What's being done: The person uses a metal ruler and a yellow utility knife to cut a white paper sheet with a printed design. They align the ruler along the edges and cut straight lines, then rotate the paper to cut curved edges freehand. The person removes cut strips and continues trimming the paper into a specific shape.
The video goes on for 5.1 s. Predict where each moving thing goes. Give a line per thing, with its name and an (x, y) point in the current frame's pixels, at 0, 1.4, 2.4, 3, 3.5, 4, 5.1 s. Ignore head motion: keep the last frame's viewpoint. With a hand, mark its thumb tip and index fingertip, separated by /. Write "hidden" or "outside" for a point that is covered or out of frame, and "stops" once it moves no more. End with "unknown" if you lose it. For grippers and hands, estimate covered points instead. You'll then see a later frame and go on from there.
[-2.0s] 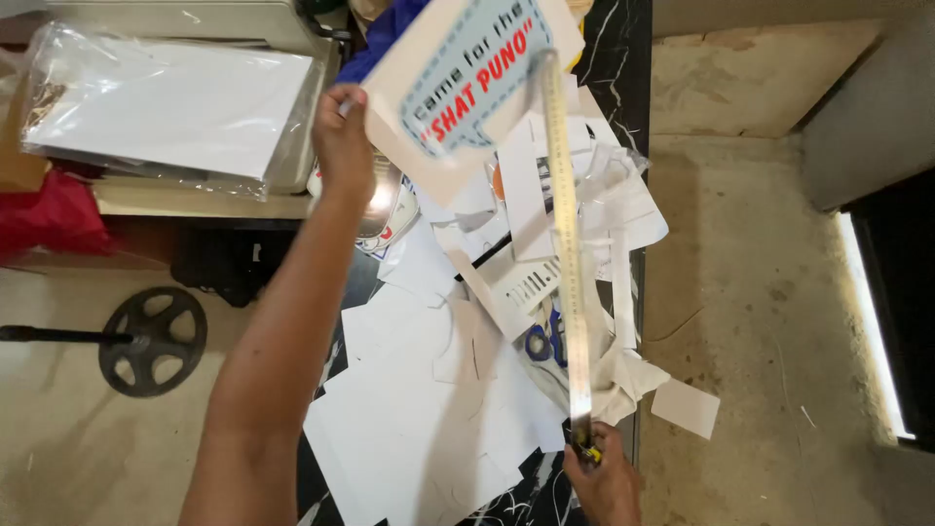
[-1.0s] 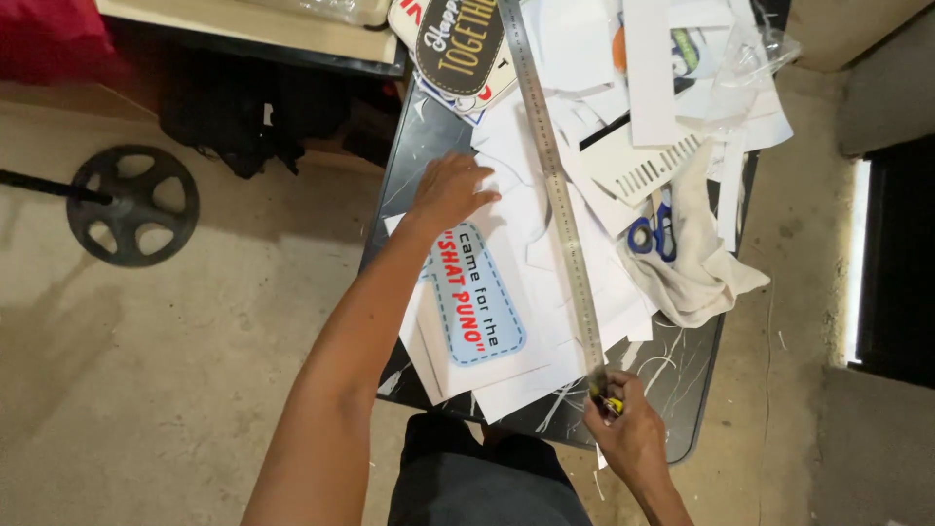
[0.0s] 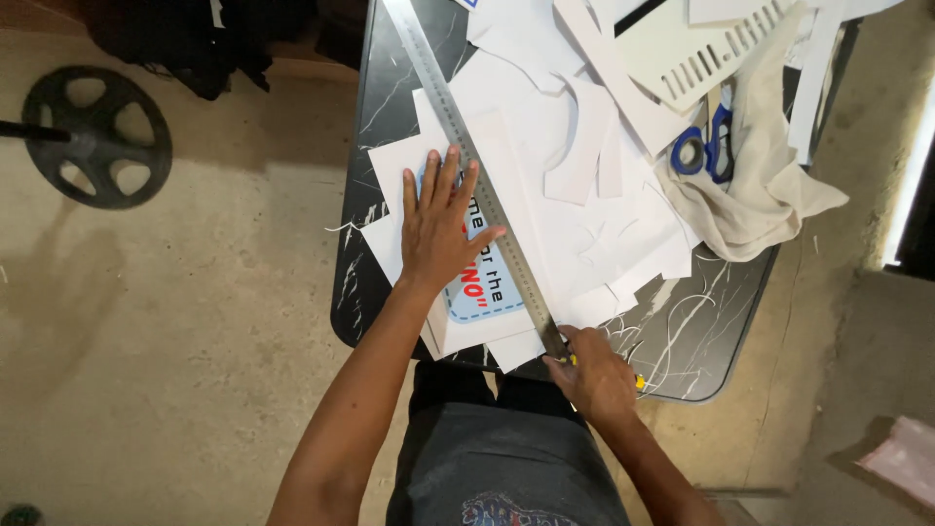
white sheet with printed speech bubble: (465, 241) (470, 222) (470, 223) (467, 227) (466, 225) (468, 227) (448, 226)
metal ruler: (473, 168) (477, 187) (479, 188) (477, 184) (477, 182) (478, 183) (472, 178)
yellow and black utility knife: (596, 368) (596, 363) (594, 362) (593, 362) (594, 363) (600, 363) (475, 141)
left hand: (505, 232)/(473, 163) (507, 231)/(473, 161) (507, 229)/(472, 160) (504, 232)/(471, 161) (507, 230)/(473, 161) (508, 232)/(471, 163) (503, 257)/(466, 169)
right hand: (547, 360)/(562, 329) (545, 361)/(560, 327) (546, 355)/(561, 324) (545, 356)/(558, 323) (545, 355)/(559, 322) (555, 359)/(577, 343) (475, 161)/(480, 119)

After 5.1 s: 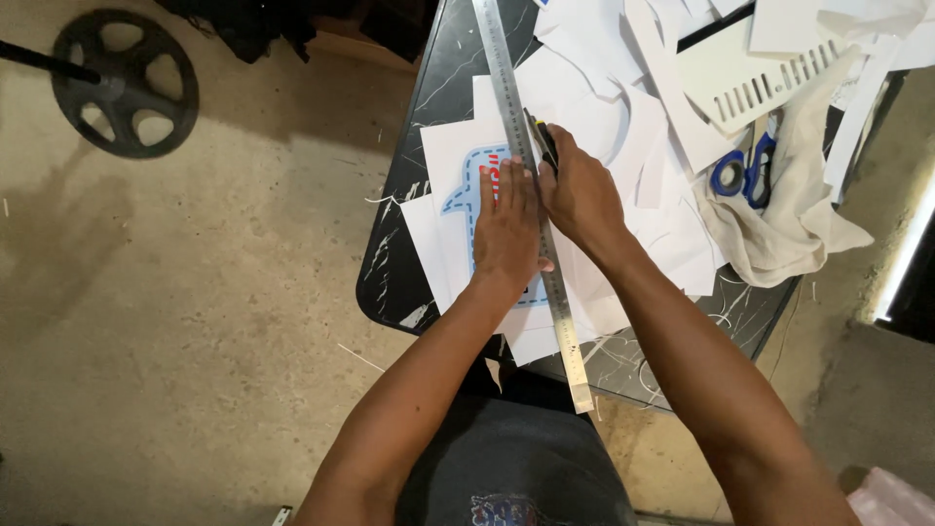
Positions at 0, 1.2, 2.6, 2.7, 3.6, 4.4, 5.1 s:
yellow and black utility knife: (546, 146) (557, 179) (594, 347) (596, 352) (560, 149) (555, 175) (583, 295)
right hand: (543, 166)/(554, 126) (557, 198)/(560, 160) (591, 372)/(598, 332) (592, 376)/(601, 339) (555, 166)/(563, 125) (556, 188)/(556, 151) (581, 318)/(584, 272)

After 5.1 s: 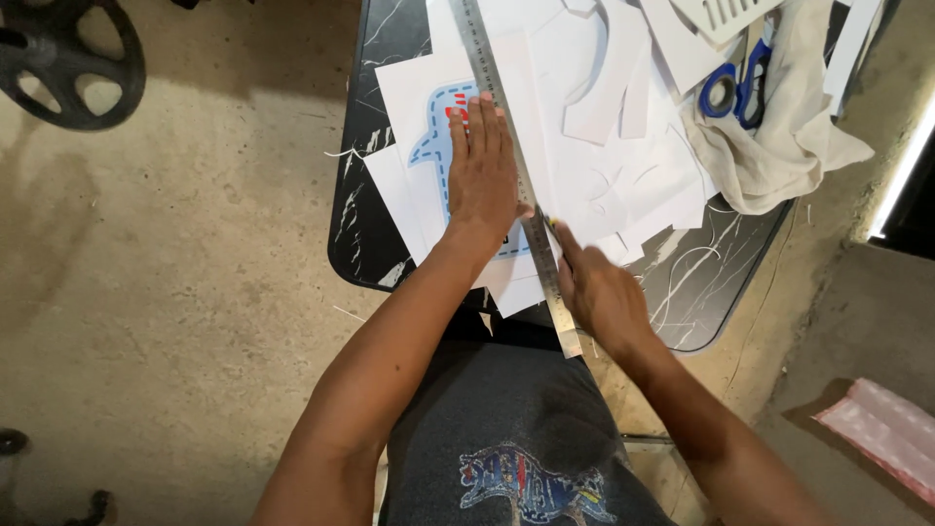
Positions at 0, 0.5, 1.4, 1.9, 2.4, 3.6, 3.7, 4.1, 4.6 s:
metal ruler: (504, 131) (505, 133) (502, 128) (509, 130) (509, 133) (512, 131) (510, 128) (507, 125) (544, 99)
yellow and black utility knife: (560, 241) (579, 311) (515, 70) (524, 105) (563, 233) (594, 195) (642, 148) (581, 245) (624, 258)
long white paper strip: hidden hidden hidden hidden hidden (571, 119) (618, 35) outside outside
left hand: (532, 213)/(496, 111) (533, 214)/(495, 112) (527, 212)/(498, 110) (532, 210)/(500, 108) (536, 211)/(497, 106) (535, 212)/(498, 103) (536, 211)/(496, 102) (526, 183)/(485, 89) (462, 157)/(422, 41)
right hand: (559, 266)/(559, 216) (576, 335)/(582, 293) (512, 87)/(516, 45) (527, 120)/(523, 82) (559, 255)/(560, 210) (565, 206)/(586, 205) (611, 156)/(630, 156) (545, 273)/(581, 251) (617, 271)/(627, 256)

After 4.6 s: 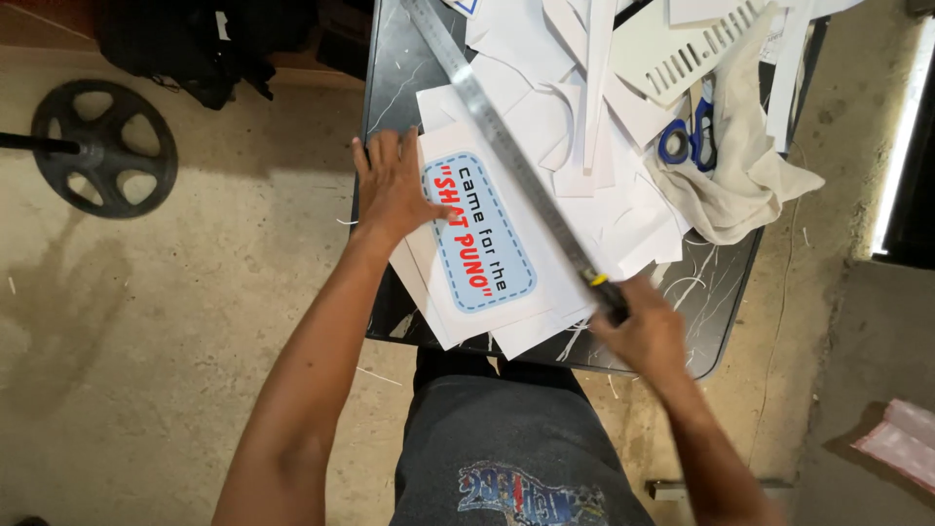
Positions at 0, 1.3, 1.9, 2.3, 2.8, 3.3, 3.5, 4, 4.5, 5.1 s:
white sheet with printed speech bubble: (467, 237) (441, 249) (445, 245) (447, 236) (448, 232) (447, 233) (447, 233) (447, 234) (448, 235) (429, 239)
metal ruler: (519, 165) (519, 172) (494, 191) (492, 195) stops
yellow and black utility knife: (608, 297) (578, 312) (554, 317) (555, 316) (553, 316) (555, 316) (555, 315) (555, 317) (554, 316) (500, 172)
left hand: (453, 220)/(410, 130) (370, 307)/(371, 303) (509, 218)/(481, 153) (511, 219)/(474, 153) (513, 221)/(475, 153) (513, 222)/(475, 153) (513, 221)/(475, 154) (513, 222)/(475, 155) (511, 223)/(476, 155) (507, 235)/(470, 163)
right hand: (602, 309)/(610, 294) (559, 316)/(577, 299) (544, 330)/(559, 283) (555, 329)/(562, 285) (555, 331)/(563, 286) (555, 331)/(564, 286) (555, 330)/(564, 285) (555, 331)/(564, 286) (555, 331)/(565, 288) (503, 194)/(505, 152)

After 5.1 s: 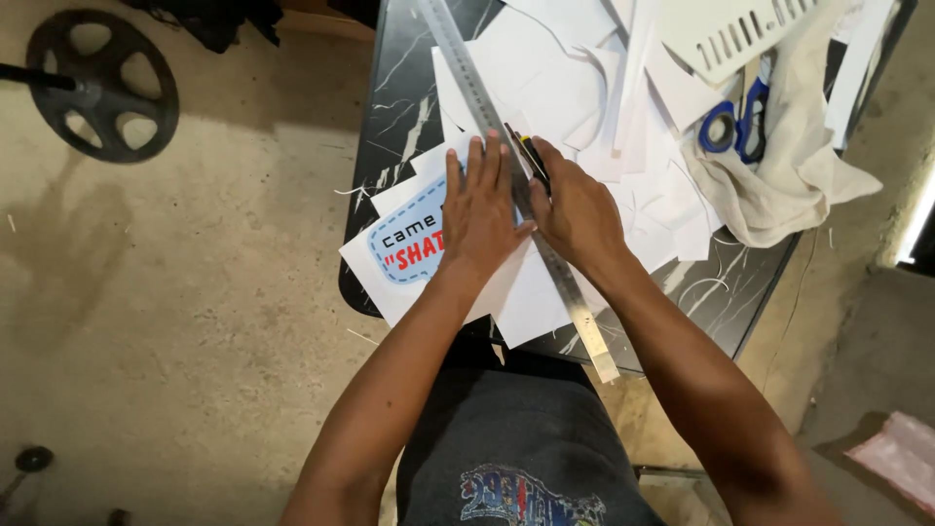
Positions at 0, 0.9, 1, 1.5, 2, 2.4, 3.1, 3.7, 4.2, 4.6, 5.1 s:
metal ruler: (516, 178) (511, 172) (509, 175) (514, 175) (510, 173) (508, 175) (508, 174) (510, 173) (511, 174) (512, 173) (501, 158)
yellow and black utility knife: (535, 161) (528, 169) (532, 179) (567, 251) (605, 246) (525, 154) (518, 152) (555, 230) (610, 235) (577, 195) (554, 279)
short white paper strip: hidden hidden hidden hidden hidden hidden hidden hidden (547, 186) (546, 167) (619, 91)
left hand: (534, 228)/(500, 146) (532, 219)/(502, 144) (532, 220)/(502, 145) (533, 224)/(497, 143) (530, 223)/(496, 143) (530, 225)/(494, 144) (528, 219)/(497, 144) (532, 222)/(495, 141) (534, 222)/(499, 143) (535, 222)/(499, 141) (445, 233)/(415, 177)
right hand: (536, 185)/(541, 139) (532, 191)/(531, 152) (535, 203)/(534, 162) (567, 279)/(570, 233) (599, 272)/(619, 232) (525, 171)/(528, 132) (524, 174)/(520, 135) (559, 253)/(555, 208) (593, 257)/(617, 225) (560, 212)/(583, 202) (542, 299)/(577, 277)

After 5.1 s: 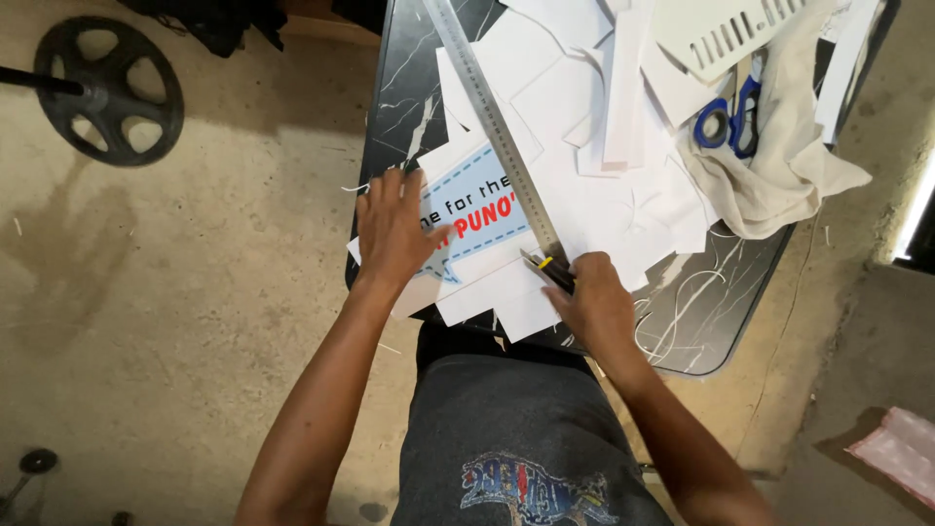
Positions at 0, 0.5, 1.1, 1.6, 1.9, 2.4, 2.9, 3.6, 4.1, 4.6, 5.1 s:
white sheet with printed speech bubble: (450, 222) (450, 214) (455, 216) (472, 196) (492, 188) (472, 221) (469, 223) (475, 227) (475, 223) stops
metal ruler: (505, 153) (530, 145) (643, 117) (647, 112) (645, 123) (511, 148) (466, 151) (475, 156) stops
yellow and black utility knife: (558, 273) (600, 252) (668, 249) (682, 238) (657, 245) (566, 290) (542, 290) (553, 292) stops
left hand: (450, 227)/(422, 171) (450, 227)/(425, 176) (434, 192)/(426, 166) (491, 144)/(505, 141) (445, 172)/(444, 155) (447, 245)/(420, 248) (489, 219)/(456, 154) (503, 197)/(466, 132) stops
right hand: (546, 293)/(580, 271) (584, 279)/(606, 249) (648, 259)/(668, 232) (653, 250)/(673, 222) (631, 254)/(655, 224) (546, 295)/(572, 262) (542, 304)/(552, 259) (549, 306)/(556, 263) stops

